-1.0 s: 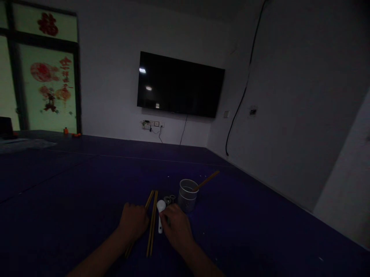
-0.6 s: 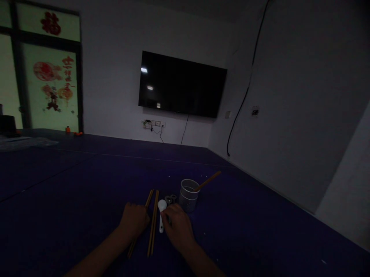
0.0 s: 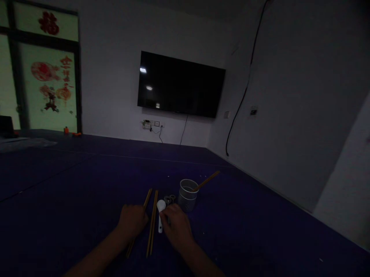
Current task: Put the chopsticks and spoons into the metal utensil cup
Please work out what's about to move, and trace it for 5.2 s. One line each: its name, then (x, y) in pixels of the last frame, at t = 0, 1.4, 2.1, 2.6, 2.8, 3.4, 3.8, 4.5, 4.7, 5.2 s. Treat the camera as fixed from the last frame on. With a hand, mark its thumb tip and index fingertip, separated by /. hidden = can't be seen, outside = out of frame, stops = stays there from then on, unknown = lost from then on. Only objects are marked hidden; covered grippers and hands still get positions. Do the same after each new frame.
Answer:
pair of wooden chopsticks: (140, 222) (215, 184) (204, 184) (207, 183) (207, 183) (203, 183) (202, 183) (200, 180) stops
left hand: (144, 214)/(141, 218) (155, 203)/(154, 210) stops
right hand: (162, 213)/(160, 220) (210, 184)/(205, 185) (202, 185)/(199, 190) (199, 187)/(212, 183) (199, 188)/(210, 181) (197, 190)/(203, 181) (198, 187)/(204, 179) (198, 185)/(199, 189) stops

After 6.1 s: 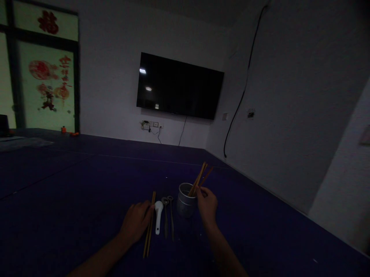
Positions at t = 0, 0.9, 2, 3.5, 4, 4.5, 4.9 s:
left hand: (153, 206)/(153, 214) (153, 206)/(152, 215) (153, 207)/(153, 215) (153, 218)/(147, 227) (150, 217)/(144, 226) (150, 214)/(143, 224) (148, 214)/(143, 223)
right hand: (197, 186)/(196, 189) (197, 187)/(196, 184) (199, 187)/(195, 186) (160, 219)/(158, 227) (159, 220)/(156, 228) stops

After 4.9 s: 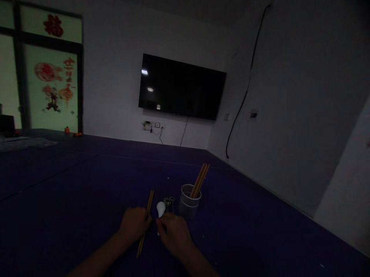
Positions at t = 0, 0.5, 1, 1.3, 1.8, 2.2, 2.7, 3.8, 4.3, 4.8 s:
pair of wooden chopsticks: (146, 223) (145, 223) (145, 223) (144, 222) (144, 221) (143, 221) (142, 219) (173, 208) (223, 185) (208, 183)
left hand: (150, 215)/(145, 223) (148, 214)/(144, 221) (148, 217)/(143, 221) (147, 217)/(143, 221) (146, 216)/(143, 222) (146, 216)/(142, 224) (145, 215)/(142, 223) (161, 210)/(159, 229) (161, 211)/(156, 228) (163, 215)/(158, 230)
right hand: (159, 222)/(158, 230) (159, 222)/(157, 231) (158, 223)/(157, 231) (158, 224)/(157, 231) (158, 223)/(156, 229) (158, 223)/(156, 230) (158, 222)/(156, 229) (176, 197)/(173, 205) (218, 184)/(215, 190) (205, 184)/(203, 193)

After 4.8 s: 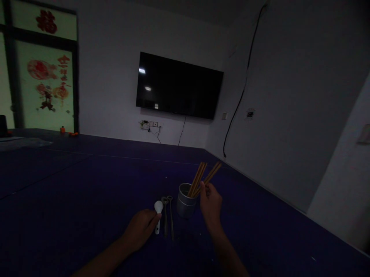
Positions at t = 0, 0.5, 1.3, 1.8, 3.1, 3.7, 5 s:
pair of wooden chopsticks: (205, 182) (200, 183) (200, 182) stops
white ceramic soup spoon: (158, 214) (158, 214) (158, 214) (158, 214) (158, 214) (157, 214) (150, 212)
left hand: (161, 214)/(156, 229) (161, 214)/(156, 230) (161, 214)/(156, 229) (161, 214)/(156, 230) (157, 222)/(152, 230) (151, 218)/(150, 229) (151, 215)/(150, 226)
right hand: (202, 182)/(200, 191) (196, 185)/(197, 195) (198, 186)/(196, 190) (197, 189)/(191, 188) (162, 207)/(163, 220) (159, 226)/(159, 228) (160, 228)/(159, 233)

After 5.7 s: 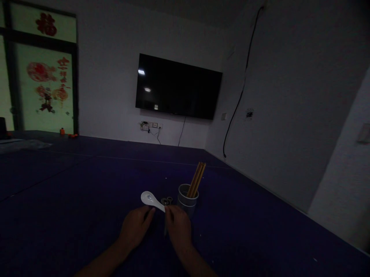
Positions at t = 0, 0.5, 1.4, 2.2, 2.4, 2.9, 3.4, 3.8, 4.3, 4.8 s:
white ceramic soup spoon: (153, 202) (155, 207) (196, 185) (196, 195) stops
left hand: (155, 209)/(155, 216) (152, 200)/(152, 206) (156, 208)/(159, 206) (157, 208)/(160, 208) (157, 208)/(160, 208) (157, 208)/(160, 212) (158, 209)/(161, 215) (158, 209)/(159, 219) stops
right hand: (168, 207)/(163, 213) (172, 202)/(166, 209) (211, 193)/(206, 192) (197, 192)/(199, 189) (196, 192)/(198, 189) (205, 194)/(201, 187) (161, 214)/(155, 216) (163, 212)/(158, 215) (166, 219)/(164, 216) (164, 222)/(168, 224)

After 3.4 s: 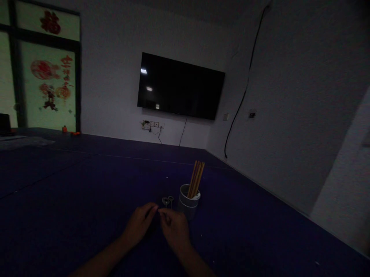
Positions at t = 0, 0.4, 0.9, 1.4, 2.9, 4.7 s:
small metal spoon: (165, 204) (165, 204) (166, 212) (166, 215) (154, 203) (205, 190)
right hand: (162, 213)/(155, 215) (163, 211)/(159, 214) (166, 218)/(164, 215) (164, 221)/(168, 223) (161, 214)/(157, 219) (218, 197)/(213, 192)

